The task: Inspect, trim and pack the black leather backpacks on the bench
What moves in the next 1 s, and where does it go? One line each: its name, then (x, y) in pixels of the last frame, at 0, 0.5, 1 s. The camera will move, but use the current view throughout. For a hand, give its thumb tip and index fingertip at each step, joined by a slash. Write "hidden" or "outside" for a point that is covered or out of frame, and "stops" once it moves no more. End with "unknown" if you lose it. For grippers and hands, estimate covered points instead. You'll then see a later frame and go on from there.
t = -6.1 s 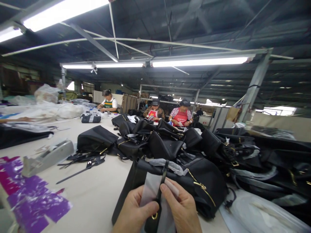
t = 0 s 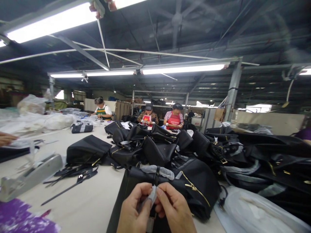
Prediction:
left hand: (154, 197)/(155, 191) (154, 198)/(150, 181) (154, 197)/(152, 181)
right hand: (156, 188)/(153, 198) (155, 190)/(156, 184) (156, 187)/(157, 178)

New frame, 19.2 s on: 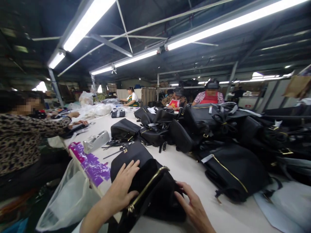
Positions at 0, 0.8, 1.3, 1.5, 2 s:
black leather backpack with open flap: (146, 184) (156, 184) (152, 177) (152, 171) (154, 169)
left hand: (133, 191)/(142, 169) (161, 171)/(166, 174) (160, 167)/(161, 172) (162, 161)/(161, 167) (166, 162)/(166, 166)
right hand: (176, 191)/(174, 184) (177, 190)/(179, 194) (179, 175)/(175, 175) (176, 159)/(169, 160) (173, 158)/(168, 164)

